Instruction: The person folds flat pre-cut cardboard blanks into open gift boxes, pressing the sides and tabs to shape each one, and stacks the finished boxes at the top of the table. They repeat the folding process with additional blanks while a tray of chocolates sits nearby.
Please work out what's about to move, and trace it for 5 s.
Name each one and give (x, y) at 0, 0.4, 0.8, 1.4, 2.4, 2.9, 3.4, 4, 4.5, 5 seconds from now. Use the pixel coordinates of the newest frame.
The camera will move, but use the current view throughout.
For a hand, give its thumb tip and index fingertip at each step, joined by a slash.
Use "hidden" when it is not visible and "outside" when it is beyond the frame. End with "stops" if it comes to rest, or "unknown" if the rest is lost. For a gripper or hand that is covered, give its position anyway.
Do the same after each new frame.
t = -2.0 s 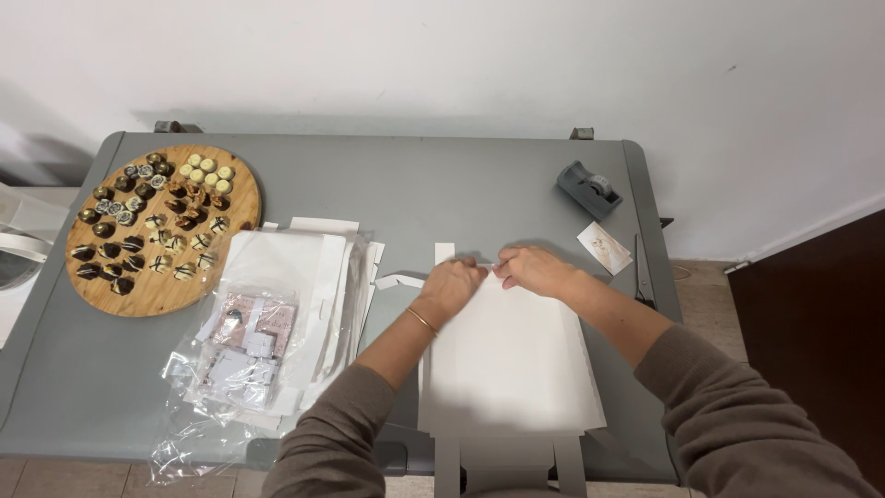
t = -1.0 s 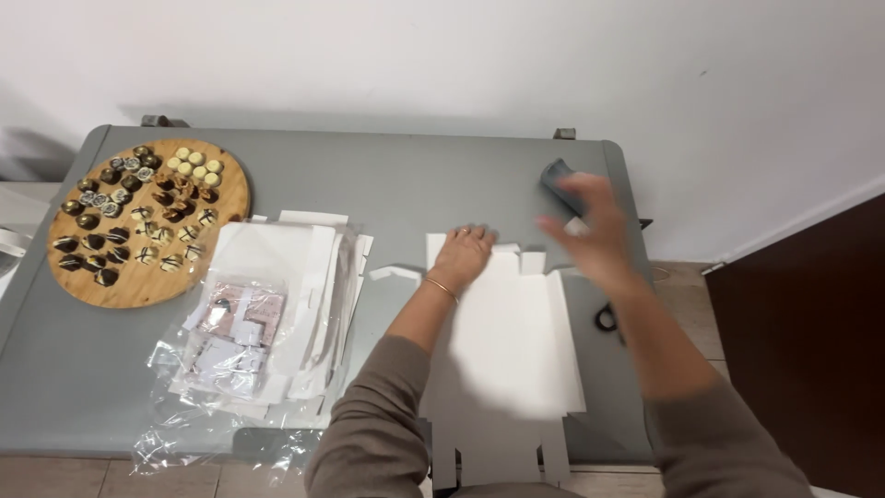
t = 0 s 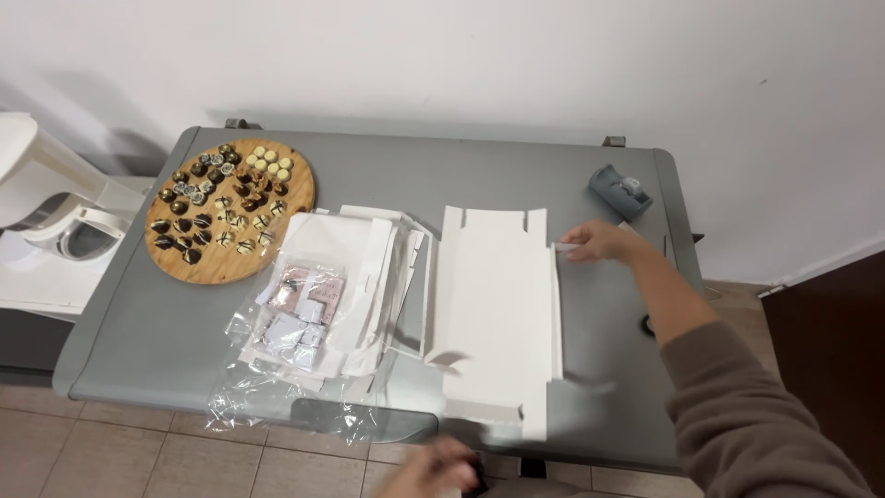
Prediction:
white cardboard box blank (folds into a tray): (494, 315) (507, 310) (510, 329) (507, 347) (512, 350) (506, 358) (511, 351) (513, 355) stops
left hand: (468, 452)/(469, 442) (472, 239)/(481, 205) (451, 259)/(470, 209) (443, 273)/(458, 257) (452, 308)/(458, 296) (456, 257)/(457, 233) (482, 267)/(484, 252) (480, 284)/(482, 276) (480, 263)/(490, 252) (482, 284)/(483, 277)
right hand: (566, 258)/(559, 250) (542, 245)/(544, 201) (548, 269)/(543, 228) (554, 303)/(543, 294) (490, 270)/(488, 237) (505, 314)/(481, 290) (513, 268)/(503, 252) (509, 277)/(508, 270) (507, 264)/(502, 252) (511, 279)/(503, 266)

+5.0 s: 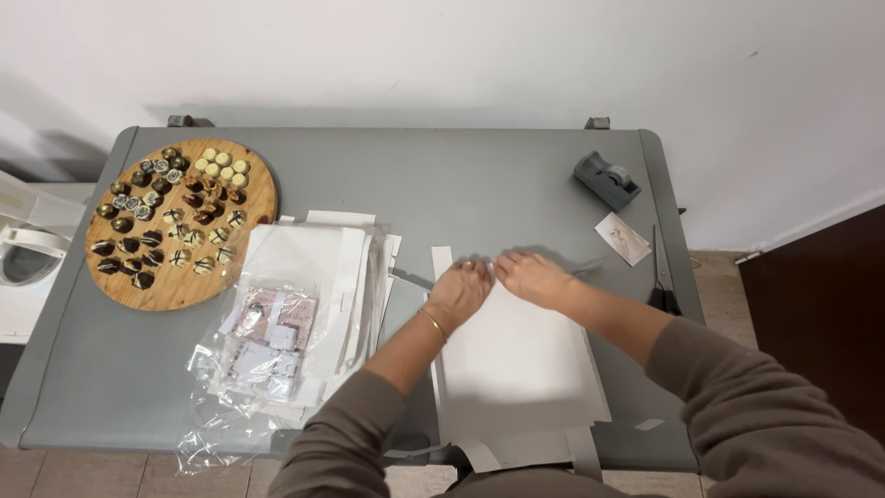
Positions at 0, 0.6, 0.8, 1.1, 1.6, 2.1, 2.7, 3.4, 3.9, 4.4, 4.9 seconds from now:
left hand: (480, 283)/(480, 274) (482, 286)/(477, 272) (483, 286)/(478, 280) (477, 278)/(477, 280) (478, 283)/(462, 241) (396, 291)/(392, 292) (472, 289)/(461, 271) (475, 271)/(473, 270) (485, 276)/(485, 268) (483, 287)/(482, 271) (483, 284)/(479, 272)
right hand: (511, 276)/(501, 262) (506, 290)/(511, 273) (506, 287)/(510, 276) (508, 285)/(506, 278) (515, 280)/(511, 223) (621, 252)/(618, 265) (542, 271)/(534, 266) (521, 271)/(518, 265) (511, 274)/(512, 271) (509, 284)/(512, 278) (499, 272)/(498, 269)

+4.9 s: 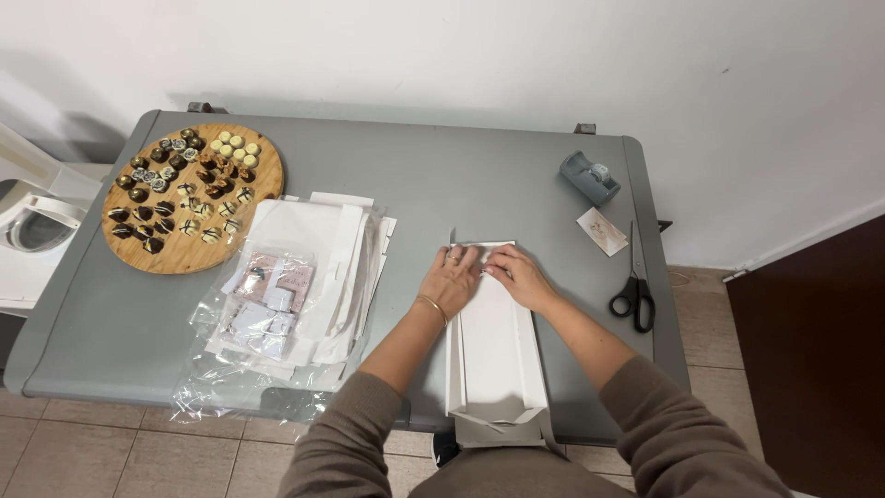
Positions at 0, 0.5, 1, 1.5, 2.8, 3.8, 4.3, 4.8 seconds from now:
left hand: (473, 278)/(470, 267) (450, 258)/(441, 248) (472, 272)/(449, 249) (464, 299)/(464, 271) (453, 270)/(448, 259) (447, 284)/(442, 271) (465, 288)/(465, 287) (465, 285)/(458, 287)
right hand: (488, 267)/(488, 265) (485, 272)/(487, 274) (490, 280)/(503, 254) (508, 303)/(503, 281) (518, 304)/(528, 284) (489, 273)/(488, 260) (489, 273)/(494, 274) (485, 280)/(493, 280)

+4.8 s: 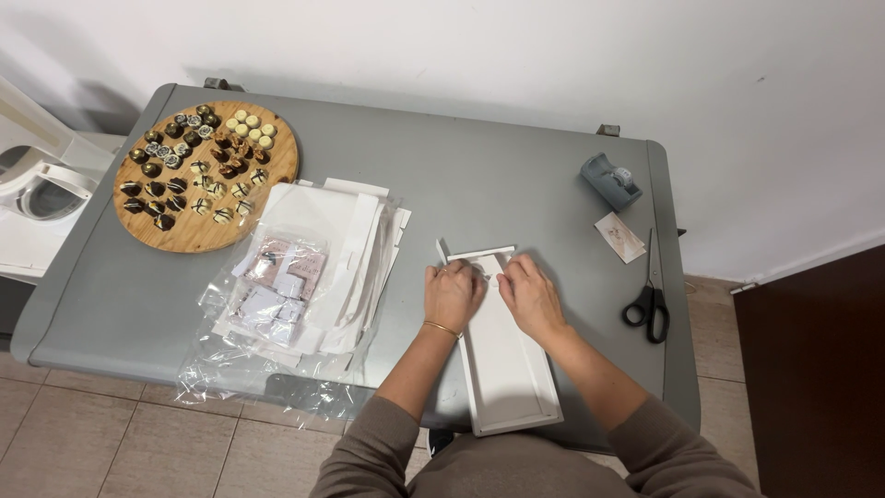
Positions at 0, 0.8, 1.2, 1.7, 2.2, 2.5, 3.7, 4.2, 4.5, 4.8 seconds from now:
left hand: (479, 280)/(472, 282) (477, 285)/(470, 275) (452, 275)/(442, 264) (457, 275)/(457, 272) (467, 277)/(479, 268) (479, 280)/(478, 280) (465, 292)/(467, 281) (477, 294)/(476, 274) (476, 298)/(472, 274) (484, 326)/(449, 296)
right hand: (501, 276)/(509, 277) (494, 287)/(498, 281) (498, 295)/(492, 287) (489, 290)/(494, 288) (489, 291)/(495, 285) (487, 287)/(498, 266) (527, 301)/(513, 286) (525, 288)/(511, 275) (522, 290)/(510, 278) (513, 291)/(510, 280)

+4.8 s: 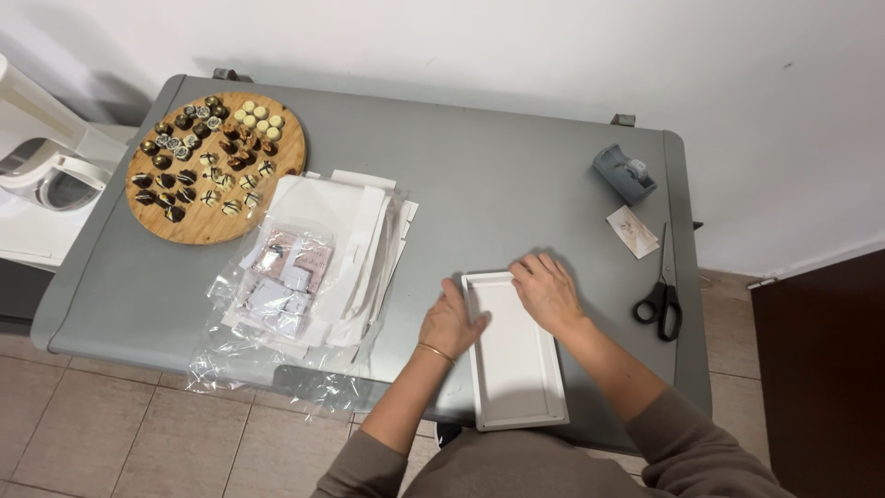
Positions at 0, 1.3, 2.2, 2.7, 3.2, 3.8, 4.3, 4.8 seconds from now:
white cardboard box blank (folds into a tray): (513, 349) (513, 348) (531, 164) (463, 170) stops
clear plastic bag of box blanks: (301, 270) (301, 270) (301, 270) (281, 288) (301, 281) (295, 274) (292, 276) (512, 312)
left hand: (487, 318)/(453, 287) (488, 343)/(455, 301) (416, 366)/(392, 351) (228, 303)/(200, 287) (279, 281)/(258, 258) (272, 254)/(259, 242) (278, 274)/(277, 243) (487, 319)/(480, 288)
right hand: (517, 283)/(514, 272) (527, 314)/(556, 283) (539, 174)/(560, 140) (369, 296)/(372, 270) (353, 280)/(364, 282) (359, 261)/(375, 249) (348, 278)/(365, 271) (558, 300)/(580, 281)

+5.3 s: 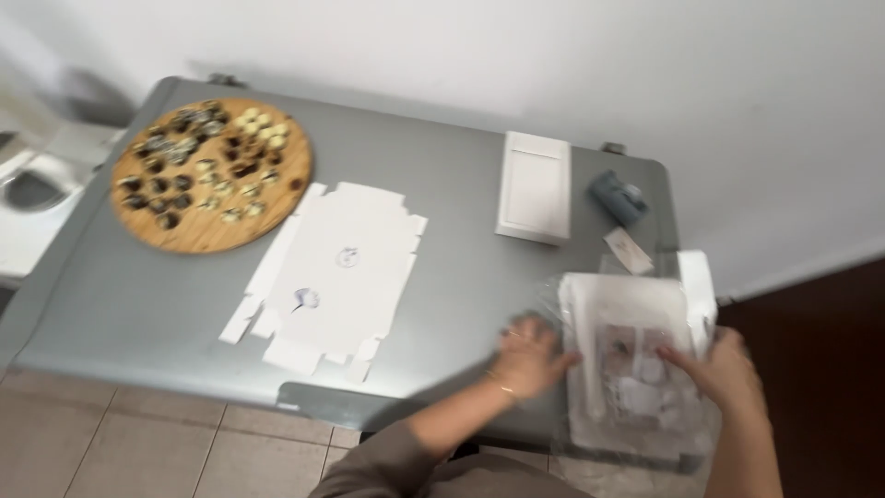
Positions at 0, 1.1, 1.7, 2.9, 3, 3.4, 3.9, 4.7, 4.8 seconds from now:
clear plastic bag of box blanks: (639, 360) (591, 357) stops
white lid blank with printed drawings: (339, 273) (365, 288) (368, 323) (368, 361) (371, 365) (368, 365) (383, 357) (372, 367) (373, 366)
left hand: (569, 355)/(545, 330) (317, 275)/(314, 262) (325, 248)/(343, 246) (366, 353)/(372, 308) (369, 361)/(371, 308) (354, 340)/(353, 308) (374, 300)/(385, 298) (366, 321)/(372, 315) (365, 318)/(374, 315)
right hand: (658, 352)/(720, 335) (421, 284)/(438, 270) (382, 380)/(368, 362) (372, 358)/(380, 311) (377, 361)/(390, 313) (412, 337)/(419, 312) (406, 309)/(404, 303) (389, 320)/(392, 313) (388, 320)/(390, 313)

